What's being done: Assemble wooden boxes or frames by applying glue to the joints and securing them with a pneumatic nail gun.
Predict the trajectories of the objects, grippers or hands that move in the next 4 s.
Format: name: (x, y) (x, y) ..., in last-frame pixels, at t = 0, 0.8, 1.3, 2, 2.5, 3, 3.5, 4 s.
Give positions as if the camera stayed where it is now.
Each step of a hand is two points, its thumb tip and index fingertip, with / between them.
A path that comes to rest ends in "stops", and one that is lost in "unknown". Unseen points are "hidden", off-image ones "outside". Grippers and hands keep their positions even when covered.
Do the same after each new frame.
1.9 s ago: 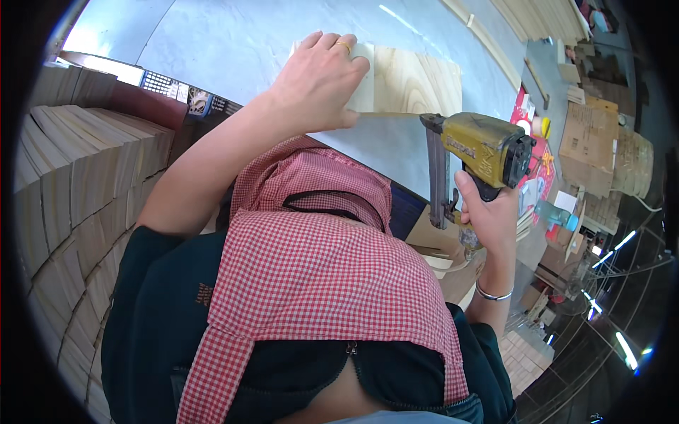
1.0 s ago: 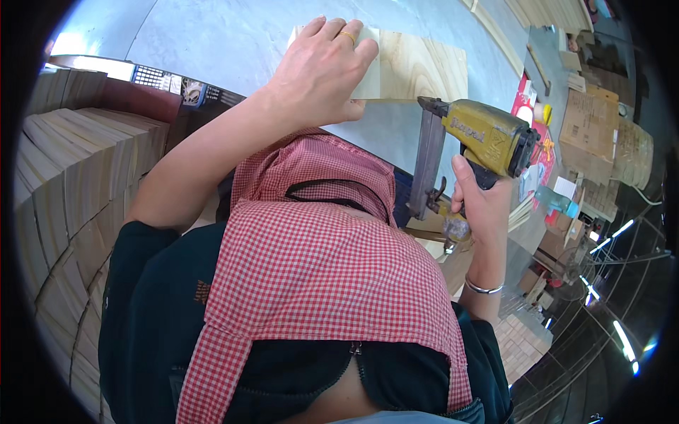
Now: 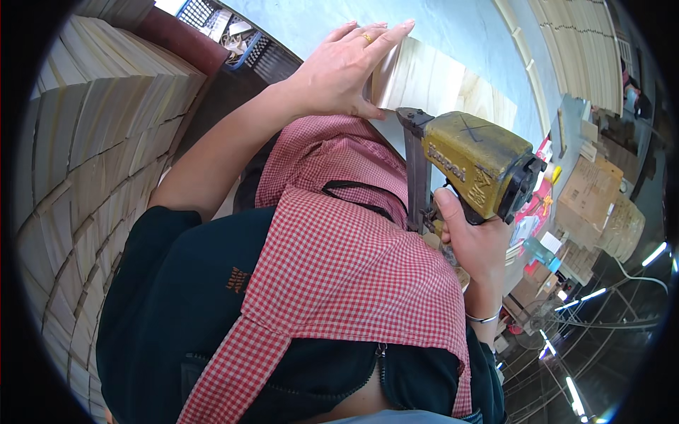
yellow pneumatic nail gun: (469, 172) (476, 124) (547, 184) (504, 220) (508, 232) stops
assembled wooden box: (440, 83) (424, 65) (449, 87) (414, 38) (402, 37) (406, 45) (387, 29) hidden
left hand: (378, 107)/(411, 27) (378, 115)/(399, 25) (387, 102)/(382, 24) outside outside outside outside unknown
right hand: (438, 195)/(454, 172) (449, 154)/(466, 138) (522, 192)/(526, 188) (508, 211)/(514, 210) (488, 44)/(471, 61) (490, 53)/(474, 68) (453, 54)/(464, 70) (429, 55)/(418, 10)

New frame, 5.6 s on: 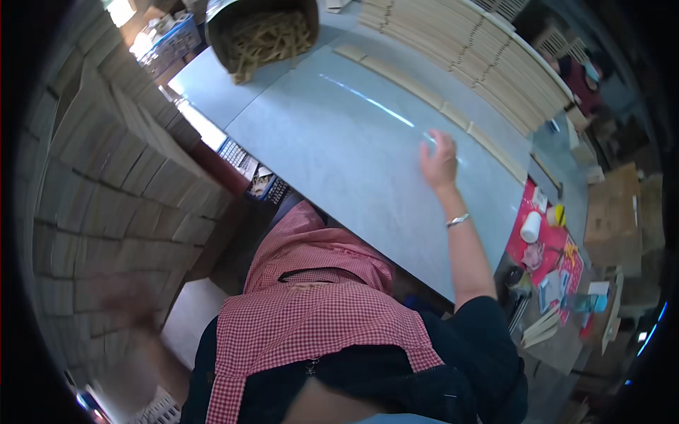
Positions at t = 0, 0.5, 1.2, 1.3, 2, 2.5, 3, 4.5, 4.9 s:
folding wooden frame strip: (435, 101) (433, 108) (440, 157) (437, 153) (393, 159) (393, 155) (393, 153) (373, 147) (399, 180)
tan rubber band: hidden hidden hidden hidden hidden hidden hidden (324, 72) (421, 124)
left hand: (117, 281)/(100, 275) (296, 182)/(305, 157) (348, 93)/(349, 89) (338, 105)/(337, 101) (344, 132)/(351, 119) (354, 139)/(352, 124) (344, 168)/(350, 122) (343, 176)/(352, 132) (346, 203)/(361, 155)
right hand: (429, 151)/(434, 138) (498, 172)/(499, 166) (507, 261)/(509, 252) (504, 240)/(506, 231) (408, 191)/(412, 183) (393, 179)/(400, 175) (395, 180)/(401, 173) (340, 78)/(348, 79) (446, 124)/(449, 113)

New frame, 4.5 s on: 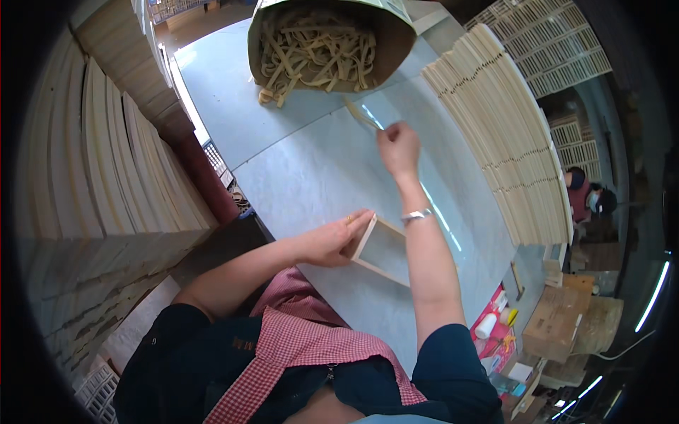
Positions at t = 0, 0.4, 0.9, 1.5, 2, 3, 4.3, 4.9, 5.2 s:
folding wooden frame strip: (393, 254) (402, 281) (396, 273) (397, 279) (396, 275) (395, 272) (410, 277) (413, 274) (418, 272)
tan rubber band: (363, 117) (440, 226) (419, 233) (385, 257) (376, 309) (382, 288) hidden hidden hidden
left hand: (347, 256)/(372, 213) (341, 281)/(372, 240) (340, 273)/(374, 229) (344, 271)/(375, 233) (334, 269)/(366, 228) (344, 252)/(350, 247) (371, 230)/(358, 228) (391, 217)/(376, 231) (398, 219)/(383, 229)
right hand: (379, 134)/(386, 137) (463, 237)/(470, 227) (436, 229)/(437, 226) (380, 277)/(386, 278) (411, 332)/(411, 327) (430, 313)/(442, 299) (467, 329)/(449, 316) (482, 308)/(451, 307) (482, 307)/(454, 306)

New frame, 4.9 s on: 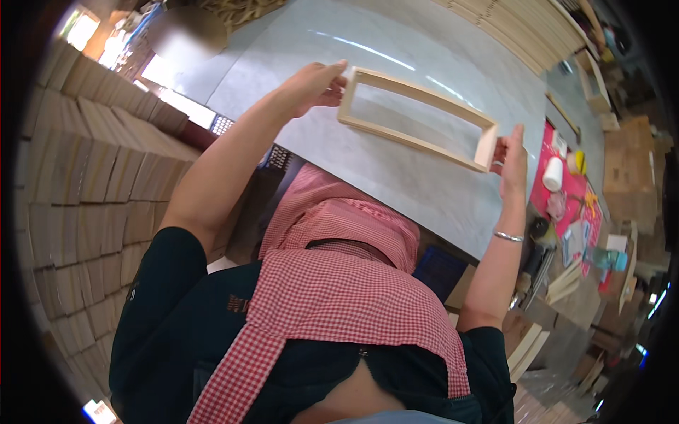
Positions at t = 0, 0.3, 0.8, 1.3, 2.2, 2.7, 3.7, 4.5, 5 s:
folding wooden frame strip: (419, 119) (422, 113) (397, 115) stops
white glue bottle with red nozzle: (553, 174) (553, 174) (553, 174) (565, 161) (391, 118) (388, 100) (447, 108) (506, 147) (510, 172)
left hand: (343, 63)/(346, 88) (347, 59)/(351, 83) (290, 117)/(293, 114) (335, 134)/(343, 128) (395, 189)/(397, 163) (395, 193)/(394, 168) (392, 194)/(389, 170) (388, 190)/(387, 168) (388, 190)/(386, 167)
right hand: (522, 126)/(489, 145) (520, 124)/(490, 139) (532, 156)/(542, 155) (563, 159)/(566, 171) (405, 115)/(417, 102) (394, 104)/(415, 84) (450, 112)/(475, 99) (506, 149)/(529, 146) (511, 175)/(534, 172)

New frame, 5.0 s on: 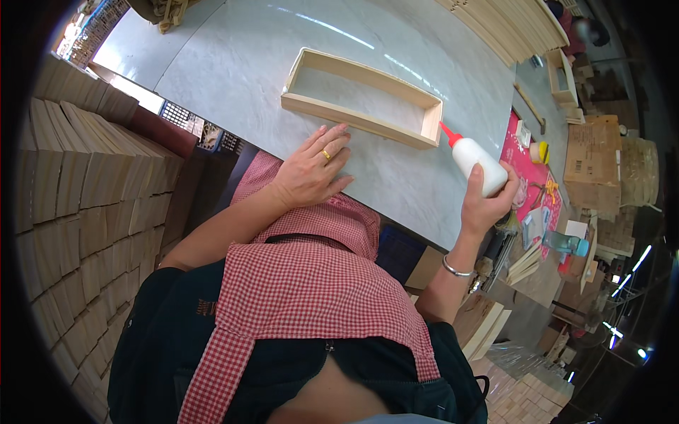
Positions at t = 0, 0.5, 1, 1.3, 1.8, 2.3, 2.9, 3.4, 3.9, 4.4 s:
white glue bottle with red nozzle: (477, 164) (384, 145) (369, 134) (414, 159) (464, 189) (483, 182) (521, 168) stops
thin wooden panel: hidden hidden hidden hidden hidden hidden hidden (422, 337) (452, 332) (468, 121)
left hand: (348, 177)/(346, 154) (352, 179)/(348, 155) (350, 180)/(352, 153) (350, 180)/(352, 153) (346, 179)/(346, 155) (339, 177)/(343, 154) (308, 166)/(329, 142) (318, 106)/(352, 77) (312, 124)/(357, 102) (278, 129)/(268, 88)
right hand: (478, 167)/(501, 164) (397, 151)/(421, 134) (376, 141)/(407, 122) (418, 164)/(447, 151) (463, 192)/(488, 188) (483, 187)/(495, 190) (512, 166)/(518, 174) (425, 304)/(421, 323) (433, 316)/(427, 331) (454, 204)/(493, 163)

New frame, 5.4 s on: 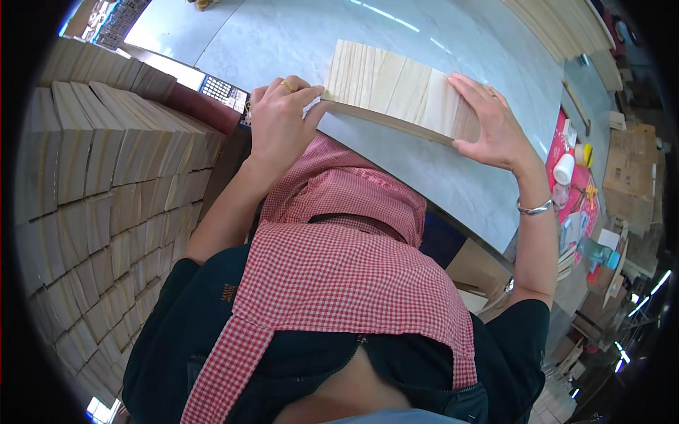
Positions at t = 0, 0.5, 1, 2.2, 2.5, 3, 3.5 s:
thin wooden panel: (398, 90) (397, 90) (415, 97) (418, 95) (411, 94) (410, 96) (405, 94)
left hand: (326, 104)/(320, 89) (319, 105)/(314, 93) (314, 101)/(306, 90) (447, 148)/(453, 118) (450, 143)/(452, 119) (455, 136)/(453, 119) (465, 139)/(464, 118)
right hand: (462, 137)/(454, 82) (449, 131)/(440, 78) (486, 158)/(487, 153) (480, 116)/(486, 110) (476, 114)/(480, 109) (520, 165)/(534, 153) (529, 239)/(537, 242)

